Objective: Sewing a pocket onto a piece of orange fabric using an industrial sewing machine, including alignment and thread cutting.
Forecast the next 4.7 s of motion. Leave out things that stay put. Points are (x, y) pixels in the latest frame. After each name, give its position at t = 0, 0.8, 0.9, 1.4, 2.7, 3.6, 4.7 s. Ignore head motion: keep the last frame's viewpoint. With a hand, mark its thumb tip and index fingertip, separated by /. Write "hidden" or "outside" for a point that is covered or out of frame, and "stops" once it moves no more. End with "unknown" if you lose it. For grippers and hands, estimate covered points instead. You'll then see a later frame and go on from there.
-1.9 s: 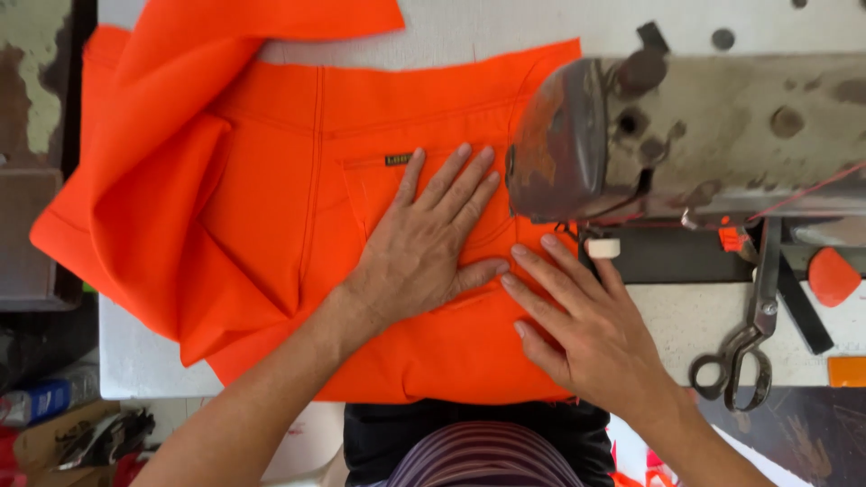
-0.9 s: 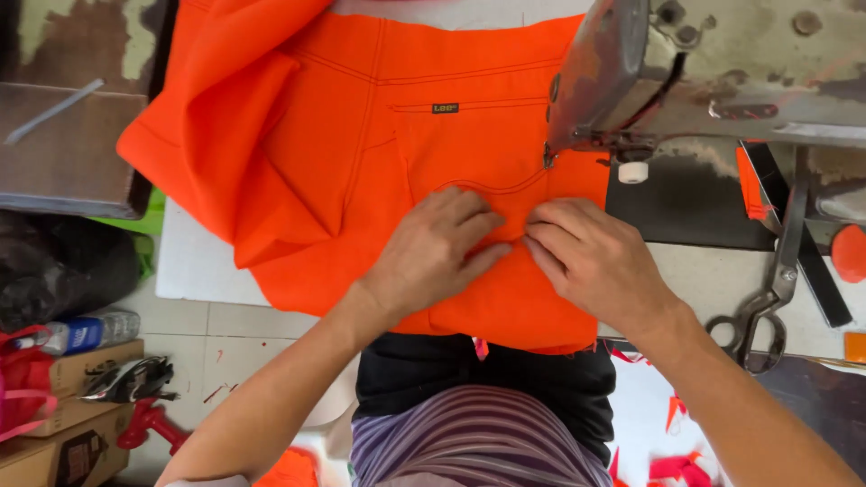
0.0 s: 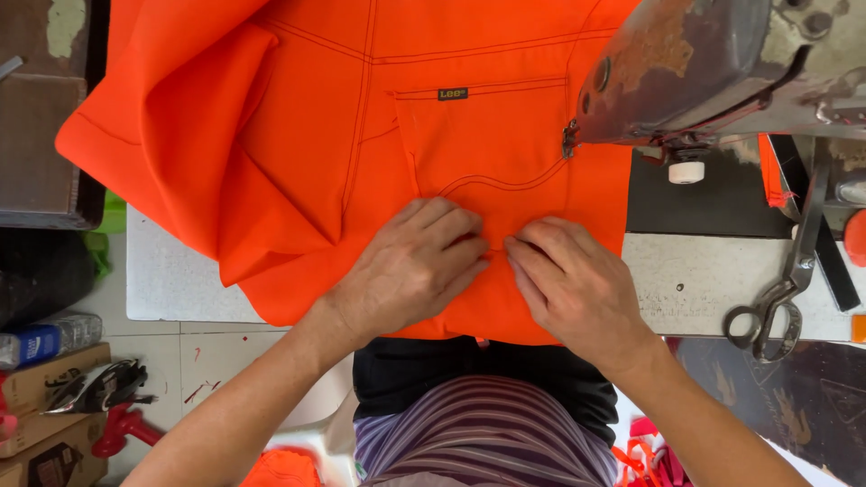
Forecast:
left hand: (489, 248)/(480, 248) (493, 240)/(499, 234) (500, 239)/(497, 240) (491, 240)/(492, 239) (501, 238)/(498, 243) (512, 234)/(505, 245) (492, 239)/(486, 230)
right hand: (514, 254)/(511, 249) (523, 238)/(520, 233) (518, 241)/(516, 237) (517, 236)/(516, 244) (523, 236)/(521, 240) (520, 233)/(521, 244) (511, 238)/(514, 242)

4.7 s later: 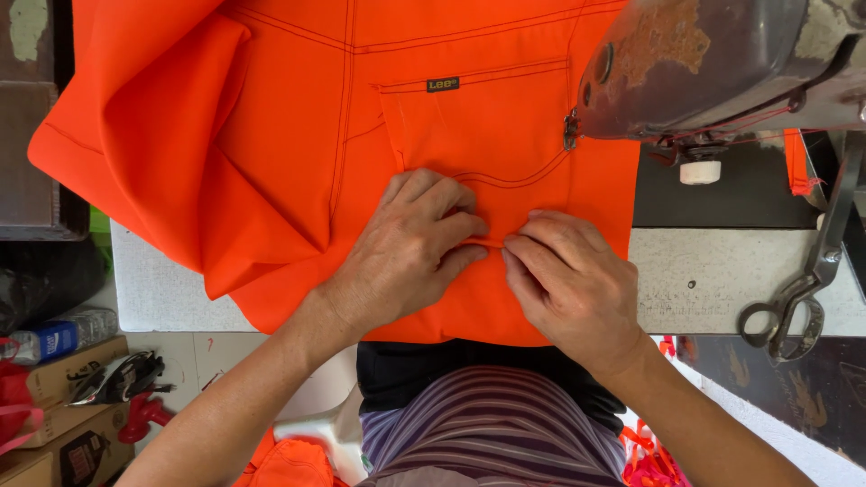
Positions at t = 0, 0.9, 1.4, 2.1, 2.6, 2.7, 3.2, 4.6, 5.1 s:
left hand: (487, 242)/(480, 233) (511, 246)/(498, 242) (503, 245)/(492, 257) (489, 239)/(489, 246) (490, 235)/(495, 244) (490, 234)/(494, 247) (501, 246)/(496, 250) (483, 236)/(477, 235) (481, 229)/(467, 248)
right hand: (508, 241)/(511, 246) (523, 235)/(522, 247) (522, 248)/(521, 252) (525, 232)/(522, 243) (516, 238)/(518, 239) stops

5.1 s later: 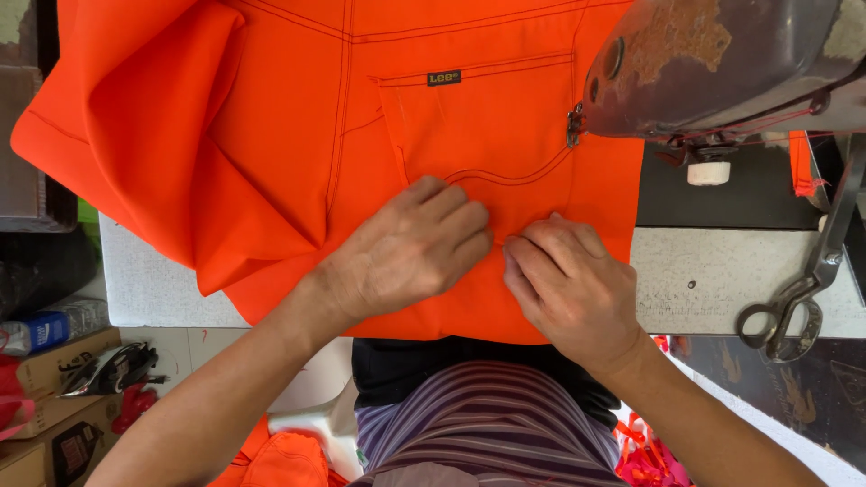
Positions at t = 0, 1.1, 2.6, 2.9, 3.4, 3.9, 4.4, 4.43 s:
left hand: (481, 226)/(466, 246) (421, 232)/(429, 235) (550, 209)/(573, 136) (544, 202)/(570, 136) (540, 205)/(566, 137) (558, 222)/(573, 134) (565, 219)/(573, 131) (565, 219)/(573, 130)
right hand: (519, 234)/(515, 246) (510, 245)/(510, 245) (566, 245)/(553, 220) (553, 233)/(540, 242) (523, 223)/(529, 237) (552, 285)/(558, 223) (561, 273)/(566, 213) (561, 272)/(566, 212)

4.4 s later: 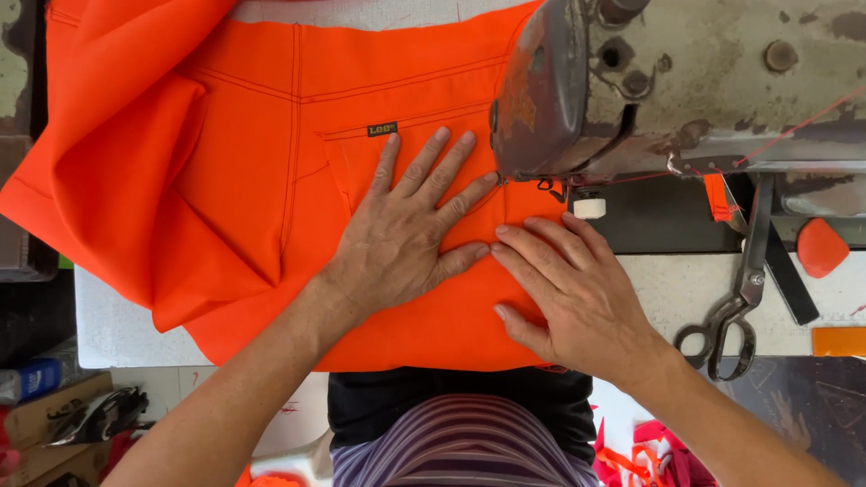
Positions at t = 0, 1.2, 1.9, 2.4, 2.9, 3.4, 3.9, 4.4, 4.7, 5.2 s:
orange trouser fabric with pocket: (329, 192) (323, 180) stops
left hand: (493, 252)/(496, 172) (464, 259)/(498, 183) (455, 238)/(489, 172) (455, 238)/(488, 172) (457, 243)/(494, 181) (459, 244)/(502, 192) (458, 247)/(498, 190) (454, 248)/(494, 186) (432, 239)/(437, 224) (415, 259)/(405, 250)
right hand: (495, 302)/(496, 245) (486, 265)/(470, 247) (463, 234)/(464, 246) (470, 242)/(455, 246) (452, 269)/(445, 250) (480, 273)/(471, 244) (468, 235)/(467, 247) (459, 267)/(454, 251) (448, 264)/(456, 259) (431, 258)/(433, 252)

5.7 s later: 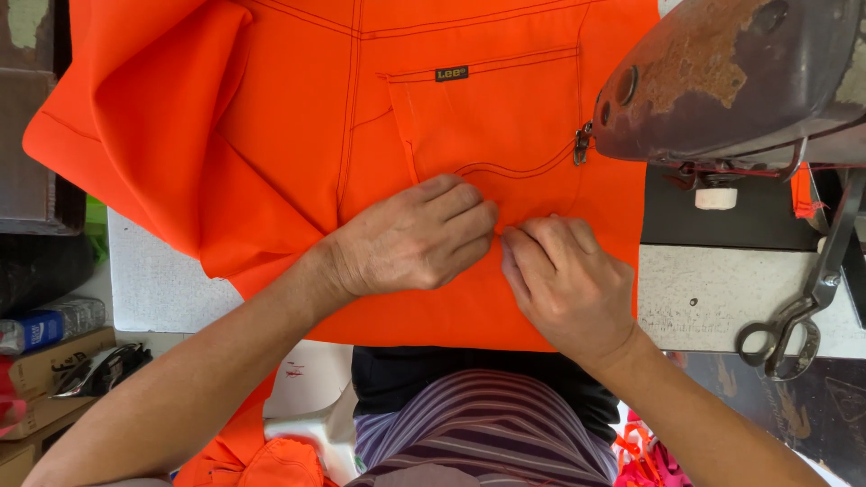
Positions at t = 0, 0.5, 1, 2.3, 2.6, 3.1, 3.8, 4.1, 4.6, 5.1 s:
left hand: (493, 232)/(473, 238) (546, 192)/(563, 116) (543, 201)/(557, 111) (513, 225)/(501, 230) (511, 231)/(495, 235) (509, 234)/(496, 237) (536, 207)/(532, 199) (525, 233)/(545, 218) (528, 236)/(552, 213) (524, 232)/(554, 206)
right hand: (510, 236)/(514, 237) (530, 267)/(518, 239) (540, 219)/(529, 228) (536, 220)/(533, 235) (539, 220)/(532, 236) (521, 229)/(523, 236) (521, 289)/(520, 243) (603, 342)/(595, 323) (601, 252)/(592, 243) (570, 220)/(555, 219)

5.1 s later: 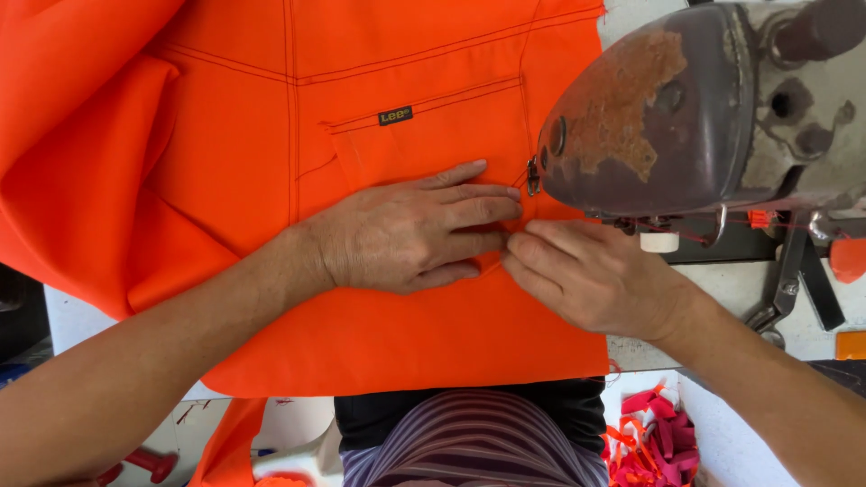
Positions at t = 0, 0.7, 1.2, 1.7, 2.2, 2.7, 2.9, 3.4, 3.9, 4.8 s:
left hand: (481, 270)/(510, 241) (482, 272)/(511, 243) (482, 269)/(512, 240) (484, 268)/(525, 226) (486, 268)/(522, 234) (488, 267)/(522, 245) (485, 268)/(519, 246) (483, 260)/(521, 239) (482, 247)/(519, 227) (492, 239)/(527, 208)
right hand: (526, 256)/(512, 254) (558, 240)/(551, 206) (544, 268)/(489, 287) (547, 220)/(536, 255) (539, 224)/(543, 250) (558, 250)/(538, 220) (550, 263)/(534, 235) (593, 351)/(589, 315) (538, 370)/(539, 372) (662, 391)/(648, 361)

